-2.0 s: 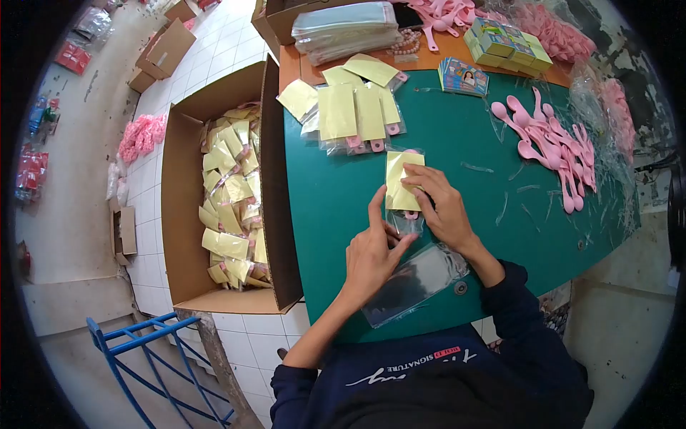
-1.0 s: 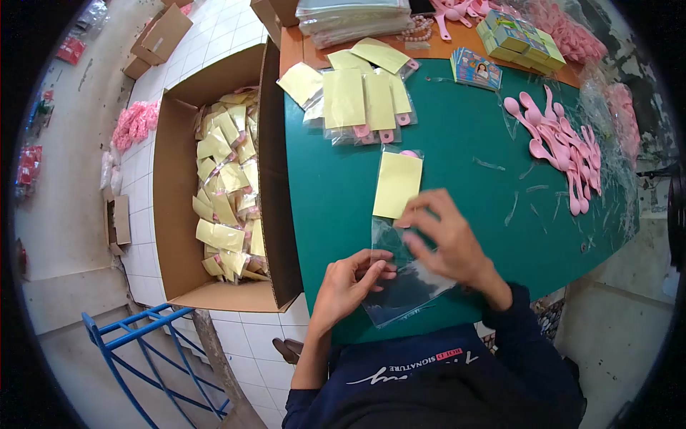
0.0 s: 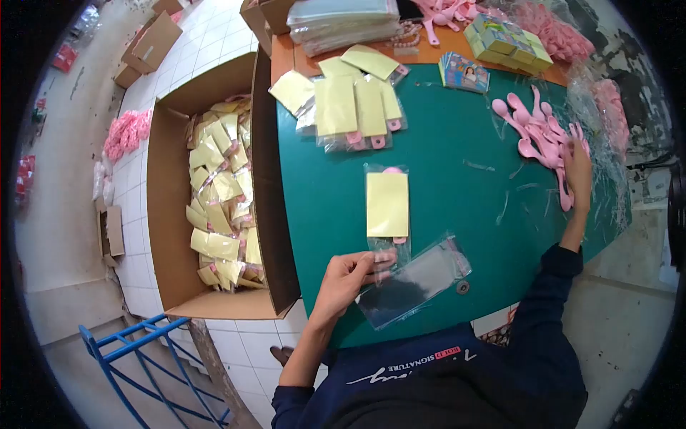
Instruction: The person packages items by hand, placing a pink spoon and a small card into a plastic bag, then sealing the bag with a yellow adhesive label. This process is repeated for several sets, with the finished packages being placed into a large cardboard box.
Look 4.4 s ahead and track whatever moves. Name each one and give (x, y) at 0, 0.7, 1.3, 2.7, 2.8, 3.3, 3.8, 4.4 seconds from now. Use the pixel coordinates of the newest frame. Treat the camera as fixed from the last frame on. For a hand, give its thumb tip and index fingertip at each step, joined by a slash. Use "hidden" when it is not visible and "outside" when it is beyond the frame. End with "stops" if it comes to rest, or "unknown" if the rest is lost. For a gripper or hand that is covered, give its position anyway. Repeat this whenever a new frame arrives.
clear packet with yellow card and pink spoon: (387, 208) (391, 219) (392, 222) (378, 91) stops
pink plastic spoon: hidden hidden hidden (500, 221) (484, 229) (461, 228) (456, 208) (429, 115)
clear plastic bag: hidden hidden hidden (425, 277) (425, 274) (421, 260) (423, 230) (416, 128)
left hand: (370, 252)/(388, 257) (387, 269)/(384, 259) (389, 256)/(380, 246) (421, 251)/(417, 245) (422, 250)/(416, 245) (417, 252)/(409, 224) (413, 223)/(413, 186) (408, 98)/(421, 85)
right hand: (552, 153)/(551, 145) (423, 260)/(427, 249) (424, 238)/(429, 235) (530, 210)/(532, 198) (508, 216)/(511, 202) (500, 210)/(498, 190) (494, 191)/(492, 164) (471, 88)/(471, 66)

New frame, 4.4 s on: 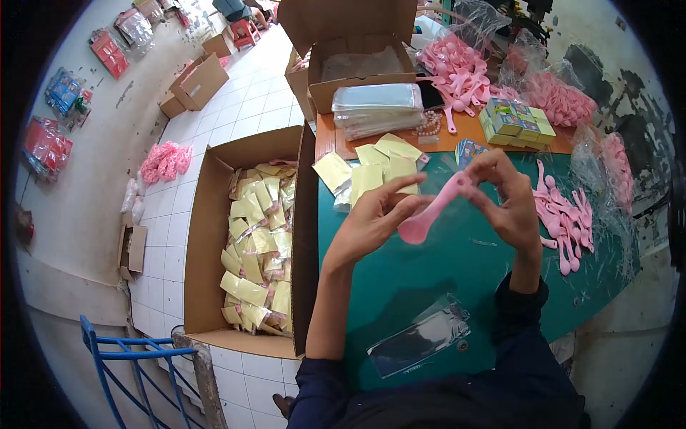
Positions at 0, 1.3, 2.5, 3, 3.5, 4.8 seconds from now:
pink plastic spoon: (433, 210) (384, 232) (408, 244) (419, 274) (409, 296) (413, 297)
clear plastic bag: (423, 220) (391, 223) (419, 232) (424, 263) (400, 280) (403, 279)
picture card with yellow back: hidden (446, 193) (432, 222) (428, 253) (401, 267) (404, 269)
left hand: (419, 198)/(431, 186) (395, 198)/(405, 205) (421, 219)/(417, 185) (384, 281)/(380, 224) (385, 329)/(376, 299) (395, 311)/(386, 277)
right hand: (463, 191)/(464, 174) (467, 174)/(457, 160) (435, 222)/(435, 206) (452, 254)/(460, 254) (414, 339)/(414, 322) (404, 336)/(406, 328)

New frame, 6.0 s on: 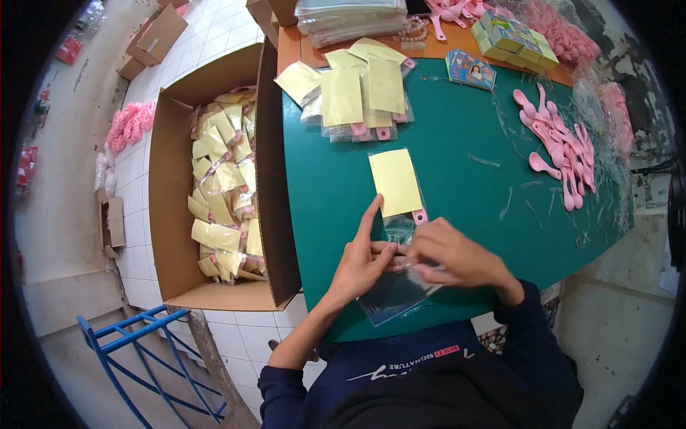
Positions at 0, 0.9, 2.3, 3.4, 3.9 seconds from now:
pink plastic spoon: (419, 216) (421, 214) (384, 168) (377, 170) (377, 170)
clear plastic bag: (398, 195) (397, 190) (373, 145) (387, 172) (387, 172)
picture card with yellow back: (396, 182) (396, 183) (374, 139) (395, 169) (395, 169)
pink plastic spoon: (543, 165) (543, 165) (543, 165) (500, 234) (486, 223)
left hand: (392, 245)/(380, 201) (390, 238)/(387, 218) (369, 172)/(366, 129) (432, 256)/(433, 240) (417, 242)/(408, 227)
right hand: (423, 269)/(422, 257) (427, 230)/(431, 217) (501, 175)/(497, 158) (520, 221)/(524, 202) (513, 209)/(513, 197)

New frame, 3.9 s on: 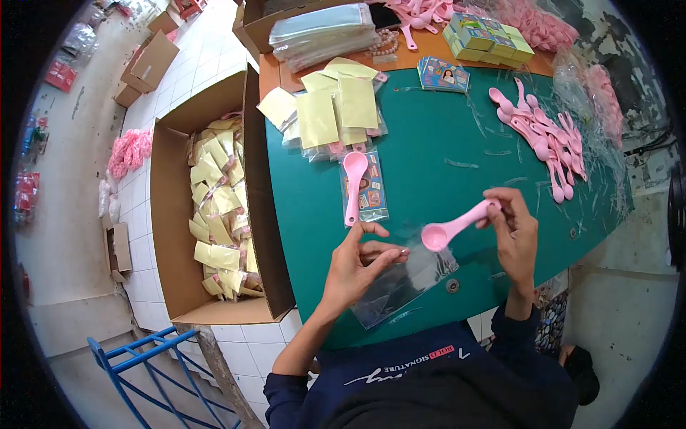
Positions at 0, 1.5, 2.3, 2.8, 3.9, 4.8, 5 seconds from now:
pink plastic spoon: (459, 225) (389, 247) (367, 245) (383, 258) (384, 264) (391, 226) (389, 209)
clear plastic bag: (407, 268) (387, 255) (377, 238) (398, 251) (397, 249) (391, 212) (360, 185)
picture card with yellow back: hidden hidden (429, 150) (411, 243) (404, 240) (383, 205) (351, 177)
left hand: (393, 249)/(385, 236) (373, 238)/(387, 230) (345, 220)/(361, 216) (377, 230)/(386, 224) (398, 234)/(389, 194) (355, 239)/(333, 188) (349, 224)/(329, 191)
right hand: (486, 209)/(486, 196) (419, 233)/(417, 209) (459, 127)/(450, 112) (448, 231)/(430, 219) (412, 242)/(407, 222) (411, 198)/(411, 190) (397, 225)/(387, 194)

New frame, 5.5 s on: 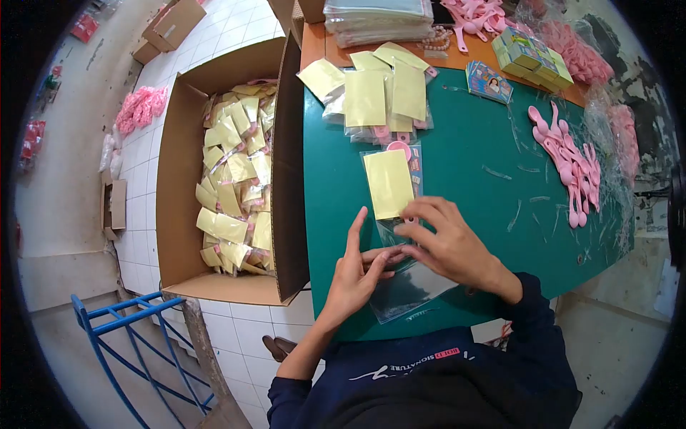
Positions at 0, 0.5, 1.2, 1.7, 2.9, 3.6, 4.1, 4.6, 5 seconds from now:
pink plastic spoon: (411, 220) (408, 228) (408, 234) (422, 229) (412, 243) (391, 205) (407, 150) stops
clear plastic bag: (390, 193) (390, 203) (390, 207) (397, 207) (382, 218) (383, 159) (379, 127) stops
picture card with yellow back: (389, 184) (389, 193) (389, 197) (394, 199) (380, 216) (382, 157) (377, 124) stops
thin stack of clear plastic bags: (413, 287) (413, 287) (413, 287) (413, 287) (413, 287) (413, 287) (434, 274) stops
left hand: (384, 252)/(361, 212) (373, 267)/(350, 227) (383, 254)/(356, 216) (395, 256)/(408, 251) (386, 259)/(367, 248) (382, 224)/(374, 184) (428, 263)/(432, 242) (423, 258)/(431, 246) (423, 261)/(425, 249)
right hand: (408, 254)/(403, 231) (395, 281)/(395, 267) (483, 265)/(482, 251) (441, 256)/(445, 231) (420, 236)/(425, 230) (456, 215)/(450, 181) (557, 165)/(562, 153) (564, 167)/(564, 157) (592, 176)/(594, 159)

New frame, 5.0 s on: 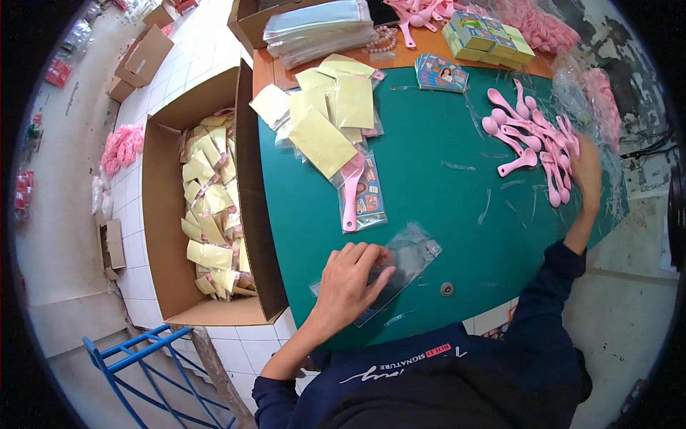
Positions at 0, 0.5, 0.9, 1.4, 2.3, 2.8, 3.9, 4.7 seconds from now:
pink plastic spoon: (519, 162) (515, 164) (453, 228) (429, 235) (379, 267) (363, 238) (377, 250) (388, 250)
clear plastic bag: (399, 263) (394, 251) (389, 254) (381, 256) (384, 256) (369, 232) (384, 242) (391, 243)
picture card with yellow back: hidden hidden hidden hidden hidden (447, 74) (432, 206) (402, 225)
thin stack of clear plastic bags: (394, 279) (378, 286) stops
left hand: (384, 269)/(384, 257) (386, 259)/(380, 249) (385, 270)/(380, 262) (378, 257)/(374, 233) (370, 246)/(392, 242) (327, 228)/(361, 216) (362, 217)/(384, 215) (377, 223)/(387, 197)
right hand: (567, 150)/(566, 131) (517, 170)/(514, 161) (480, 210)/(486, 192) (465, 218)/(472, 193) (435, 232)/(413, 209) (464, 74)/(469, 64) (469, 179)/(463, 168) (433, 207)/(433, 195)

